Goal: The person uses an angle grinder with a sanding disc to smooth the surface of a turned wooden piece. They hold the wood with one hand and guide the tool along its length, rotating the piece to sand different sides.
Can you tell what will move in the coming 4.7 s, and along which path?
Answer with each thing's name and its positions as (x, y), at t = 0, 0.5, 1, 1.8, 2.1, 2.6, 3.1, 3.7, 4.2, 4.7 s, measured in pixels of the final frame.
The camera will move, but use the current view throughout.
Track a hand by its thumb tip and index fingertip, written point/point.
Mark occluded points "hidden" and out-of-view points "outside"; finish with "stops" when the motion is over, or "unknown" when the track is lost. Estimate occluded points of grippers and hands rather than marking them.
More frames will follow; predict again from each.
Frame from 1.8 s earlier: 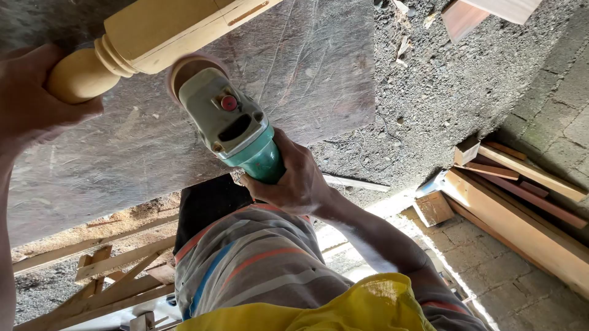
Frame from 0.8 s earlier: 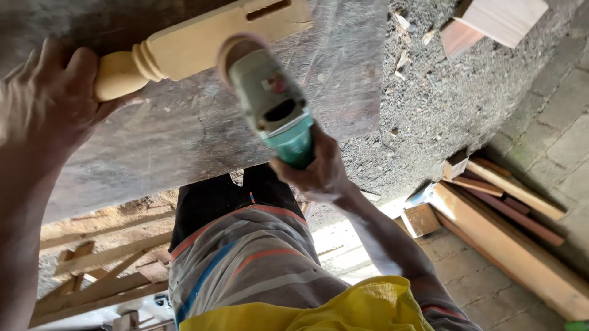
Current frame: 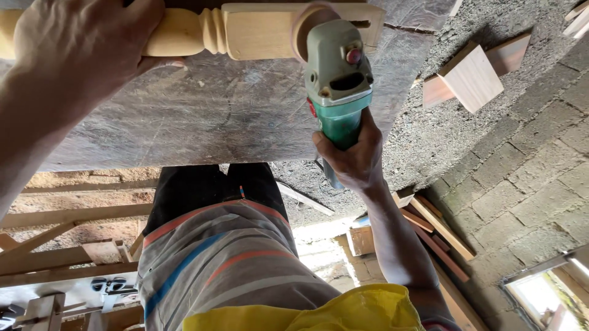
green and gray angle grinder: (339, 92) (298, 84) (275, 85) (322, 83) (353, 78) (383, 85) (330, 91) (262, 88) (322, 77) (373, 77)
turned wooden table leg: (217, 31) hidden hidden (212, 28) (205, 26) (205, 26) (211, 26) (204, 27) (211, 26) (208, 29)
right hand: (317, 135)/(332, 105) (282, 135)/(301, 114) (265, 137)/(285, 104) (305, 132)/(324, 106) (333, 123)/(350, 99) (355, 122)/(372, 97) (307, 133)/(322, 114) (261, 137)/(284, 112) (304, 124)/(323, 104) (348, 118)/(365, 93)

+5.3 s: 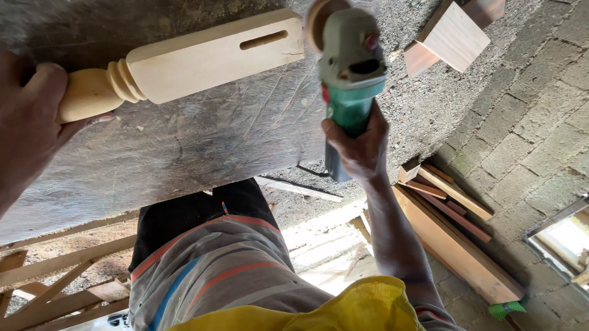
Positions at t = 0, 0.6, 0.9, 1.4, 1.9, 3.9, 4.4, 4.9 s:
green and gray angle grinder: (352, 83) (293, 100) (261, 104) (194, 128) (327, 102) (220, 144) (236, 137) (260, 131)
turned wooden table leg: (131, 79) (131, 71) (128, 72) (129, 75) (134, 80) hidden hidden (158, 96)
left hand: (112, 111)/(48, 92) (81, 103)/(43, 77) (81, 107)/(41, 77) (96, 97)/(45, 82) (120, 120)/(51, 86) unknown
right hand: (326, 123)/(341, 111) (274, 147)/(291, 116) (247, 153)/(259, 124) (209, 174)/(226, 144) (302, 148)/(313, 132) (216, 188)/(232, 167) (231, 184)/(244, 158) (252, 179)/(265, 154)

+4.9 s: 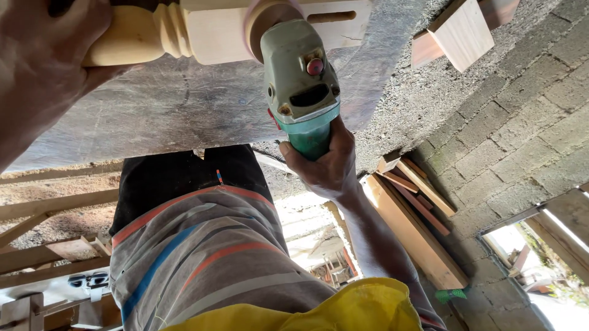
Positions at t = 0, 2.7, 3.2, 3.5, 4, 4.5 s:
green and gray angle grinder: (303, 94) (260, 87) (277, 83) (293, 82) (254, 86) (282, 84)
turned wooden table leg: (179, 30) hidden hidden hidden (167, 19) (174, 17)
right hand: (285, 148)/(303, 122) (254, 142)/(271, 118) (263, 138)/(284, 105) (259, 140)/(278, 103) (250, 141)/(268, 110) (272, 138)/(292, 102)

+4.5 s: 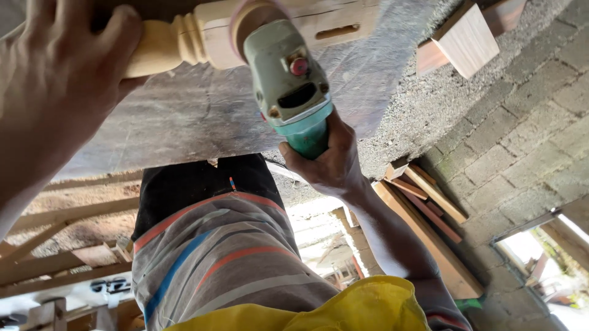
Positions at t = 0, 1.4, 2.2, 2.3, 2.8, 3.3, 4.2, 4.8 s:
green and gray angle grinder: (293, 96) (376, 84) (299, 94) (289, 96) (264, 103) (306, 98) (364, 83) (411, 72)
turned wooden table leg: (195, 39) (184, 41) (194, 40) (192, 41) (191, 44) (195, 45) (183, 44) (176, 48)
left hand: (150, 70)/(116, 26) (148, 79)/(122, 21) (142, 83)/(120, 26) (140, 83)/(120, 26) (144, 85)/(120, 29) (150, 77)/(126, 26) (143, 54)/(132, 51) (126, 19)/(134, 33)
right hand: (284, 145)/(302, 112) (352, 126)/(368, 97) (283, 144)/(301, 116) (276, 146)/(294, 111) (264, 152)/(284, 125) (298, 143)/(316, 113) (342, 126)/(359, 94) (379, 116)/(392, 96)

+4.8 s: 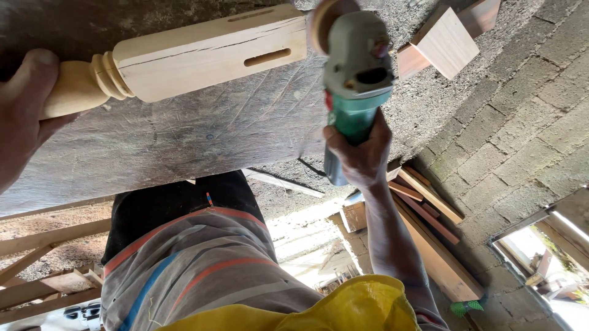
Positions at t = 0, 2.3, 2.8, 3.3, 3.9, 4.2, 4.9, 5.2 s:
green and gray angle grinder: (357, 85) (236, 109) (193, 121) (233, 106) (288, 84) (321, 78) (251, 103) (223, 109)
turned wooden table leg: (116, 74) hidden hidden (118, 67) (110, 65) (105, 65) (119, 63) (113, 64)
right hand: (328, 131)/(344, 109) (228, 163)/(242, 131) (204, 176)/(214, 146) (225, 162)/(242, 116) (275, 137)/(289, 111) (296, 128)/(316, 101) (237, 154)/(253, 123) (214, 161)/(232, 130)

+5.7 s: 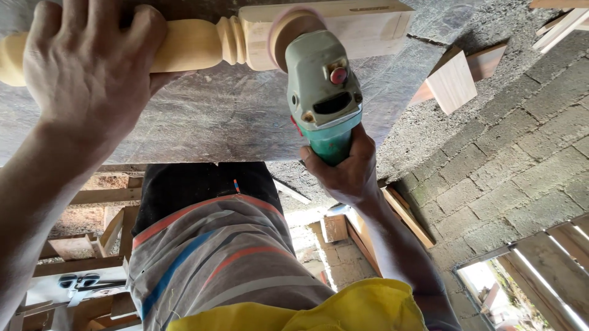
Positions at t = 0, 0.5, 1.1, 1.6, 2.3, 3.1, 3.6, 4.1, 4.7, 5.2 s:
green and gray angle grinder: (325, 106) (367, 98) (415, 96) (399, 106) (316, 107) (337, 106) (304, 107) (357, 96) (397, 93) (425, 89)
turned wooden table leg: (232, 40) (231, 39) (209, 41) (230, 40) (236, 40) (235, 38) (232, 39) (228, 37) (226, 42) (209, 41)
left hand: (180, 54)/(143, 16) (189, 64)/(147, 28) (160, 64)/(156, 43) (192, 66)/(142, 27) (179, 65)/(153, 15) (174, 73)/(153, 13) (183, 72)/(149, 19) (183, 59)/(133, 32) (176, 56)/(155, 41) (161, 67)/(149, 38)
right hand: (305, 150)/(324, 123) (341, 141)/(361, 115) (382, 131)/(397, 112) (363, 146)/(386, 115) (298, 153)/(314, 128) (315, 149)/(333, 124) (294, 157)/(311, 121) (331, 142)/(349, 119) (368, 133)/(388, 105) (393, 128)/(408, 112)

